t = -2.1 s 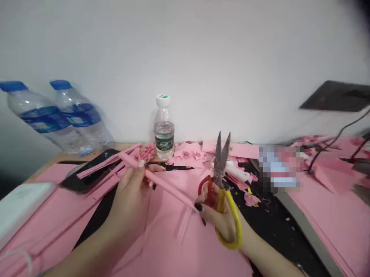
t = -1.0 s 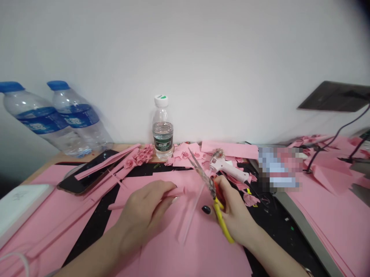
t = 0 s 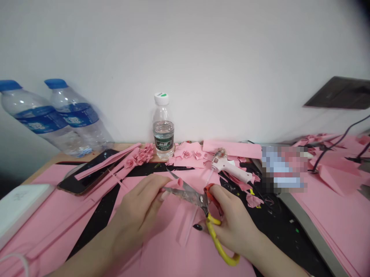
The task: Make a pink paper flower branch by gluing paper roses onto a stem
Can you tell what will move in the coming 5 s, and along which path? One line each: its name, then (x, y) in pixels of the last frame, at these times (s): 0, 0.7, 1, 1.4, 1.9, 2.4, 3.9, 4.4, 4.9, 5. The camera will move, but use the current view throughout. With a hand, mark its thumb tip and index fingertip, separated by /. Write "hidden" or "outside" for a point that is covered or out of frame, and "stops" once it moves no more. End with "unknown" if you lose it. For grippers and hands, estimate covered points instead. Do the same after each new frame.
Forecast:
red and yellow scissors: (205, 204) (204, 203) (204, 206) (205, 220) (206, 219) (203, 214) (245, 146) (243, 151) stops
thin rolled pink paper tube: (157, 191) (156, 190) (157, 194) (157, 207) (157, 201) hidden (145, 199) (143, 199) (155, 204) (155, 204)
left hand: (164, 190)/(176, 183) (166, 183)/(167, 201) (165, 192)/(176, 195) (167, 205)/(179, 210) (164, 196)/(174, 205) unknown
right hand: (207, 215)/(217, 210) (206, 215)/(214, 209) (204, 218)/(215, 214) (199, 225)/(219, 222) (197, 222)/(221, 227) (191, 228)/(213, 223) (251, 148)/(245, 143) (258, 142)/(250, 139) (186, 207)/(191, 212) (187, 207)/(189, 210)

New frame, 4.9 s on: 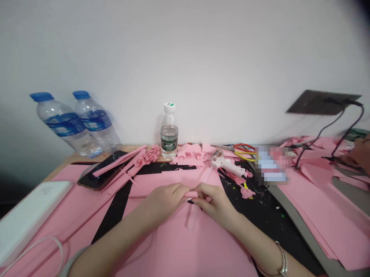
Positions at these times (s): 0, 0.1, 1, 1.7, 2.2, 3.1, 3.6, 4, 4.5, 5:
thin rolled pink paper tube: (164, 195) (165, 195) (183, 197) (204, 188) (206, 184) (217, 202) (215, 213) (211, 212) (210, 211) (206, 204)
wide flattened pink paper tube: (119, 161) (119, 161) (119, 161) (119, 161) (119, 161) (129, 152) (150, 155) (154, 159) (144, 161) (148, 167)
left hand: (186, 194)/(185, 197) (186, 196)/(186, 197) (184, 196)/(184, 200) (185, 191)/(183, 193) (169, 170)/(172, 169) (136, 150)/(134, 151) (161, 153)/(160, 158) (169, 161)/(166, 162) (162, 164)/(160, 166) (168, 173)/(162, 169)
right hand: (191, 196)/(195, 201) (192, 195)/(194, 199) (196, 199)/(197, 193) (202, 189)/(198, 185) (208, 184)/(204, 182) (212, 183)/(213, 198) (199, 194)/(187, 192) (198, 197)/(185, 197) (197, 203)/(184, 196) (201, 200)/(195, 208)

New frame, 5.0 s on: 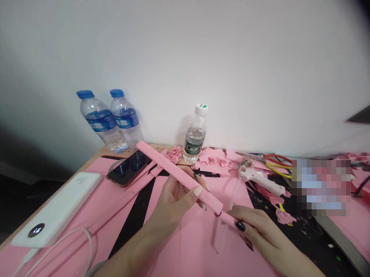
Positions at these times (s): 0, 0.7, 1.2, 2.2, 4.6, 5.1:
thin rolled pink paper tube: (240, 228) (242, 221) (245, 218) (261, 225) (257, 155) (257, 155)
wide flattened pink paper tube: (180, 176) (185, 179) (181, 179) (186, 189) hidden (196, 193)
pointed pink paper cone: (140, 174) (140, 174) (140, 174) (140, 174) (153, 162) (247, 184)
left hand: (203, 187)/(194, 180) (204, 188)/(198, 183) (202, 188)/(198, 185) (212, 197)/(201, 197) unknown
right hand: (236, 222)/(225, 228) (241, 216)/(231, 221) (237, 211)/(229, 213) (232, 209)/(224, 208) (138, 174)/(139, 181) (269, 169)/(275, 165)

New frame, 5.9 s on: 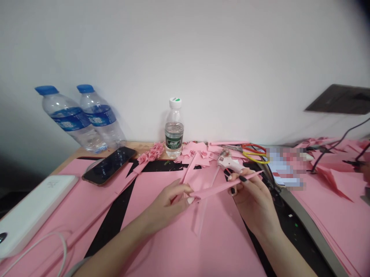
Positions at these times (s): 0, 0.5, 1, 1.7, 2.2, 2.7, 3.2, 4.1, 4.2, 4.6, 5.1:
wide flattened pink paper tube: (187, 175) (185, 178) (182, 173) (193, 183) (192, 182) (188, 181) (188, 181) (194, 190) (183, 180) (187, 182) (189, 195)
pointed pink paper cone: (223, 187) (223, 187) (218, 185) (212, 197) (214, 193) (212, 195) (211, 195) (187, 244) (183, 236) (179, 216) (184, 219)
left hand: (194, 195)/(195, 203) (187, 193)/(193, 197) (187, 187)/(191, 192) (198, 215)/(182, 216) (195, 199)/(187, 217) (191, 205)/(191, 212) (192, 204)/(194, 211) (195, 221)/(199, 220) (188, 211)/(191, 215) (197, 219)/(179, 211) (197, 226)/(179, 218)
right hand: (240, 176)/(242, 174) (228, 183)/(226, 182) (229, 181)/(226, 179) (224, 189)/(222, 187) (226, 185)/(223, 180) (224, 186)/(221, 182) (224, 187)/(220, 180) (204, 204)/(202, 214) (206, 198)/(206, 210) (216, 204)/(208, 197) (203, 225)/(197, 224)

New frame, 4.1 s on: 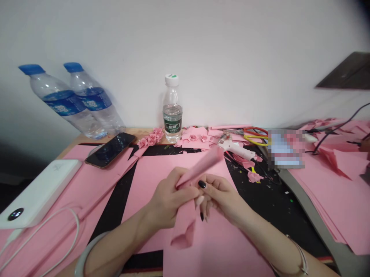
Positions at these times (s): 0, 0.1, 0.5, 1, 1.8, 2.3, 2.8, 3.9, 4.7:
wide flattened pink paper tube: (194, 171) (183, 162) (186, 162) (189, 176) (189, 175) (186, 171) (186, 170) (194, 176) (255, 158)
pointed pink paper cone: (187, 215) (183, 209) (179, 192) (184, 196) (184, 195) (183, 191) (183, 190) (188, 199) (175, 171)
left hand: (195, 197)/(198, 197) (187, 189)/(191, 192) (195, 193)/(179, 189) (196, 202)/(180, 195) (198, 204)/(181, 195) (193, 197)/(175, 194) (193, 197)/(175, 195) (202, 207)/(186, 197) (183, 170)/(176, 173)
right hand: (202, 181)/(201, 191) (205, 176)/(204, 187) (214, 181)/(207, 175) (202, 201)/(196, 199) (206, 192)/(195, 194) (279, 147)/(290, 139) (262, 149)/(285, 139) (204, 174)/(201, 173) (266, 151)/(258, 154)

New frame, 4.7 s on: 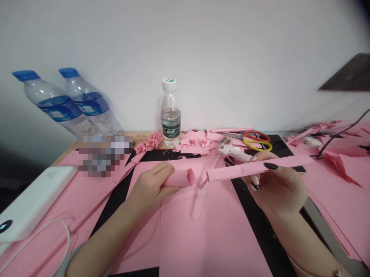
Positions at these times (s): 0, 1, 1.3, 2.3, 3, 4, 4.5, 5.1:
wide flattened pink paper tube: (257, 168) (253, 170) (242, 178) (226, 181) (208, 181) (165, 211) (161, 210) (154, 220)
pointed pink paper cone: (172, 179) (174, 181) (174, 178) (170, 185) (168, 182) (157, 142) (186, 151) (186, 164)
left hand: (181, 179)/(174, 181) (186, 186)/(171, 185) (182, 179)/(176, 178) (186, 189)/(179, 189) (182, 183)/(174, 187) (165, 160)/(168, 169) (184, 168)/(179, 179) (183, 168)/(189, 179)
right hand: (270, 160)/(260, 163) (249, 166)/(245, 166) (226, 178)/(220, 174) (216, 180)/(207, 178) (218, 174)/(220, 184) (238, 160)/(234, 156) (232, 155)/(234, 146) unknown

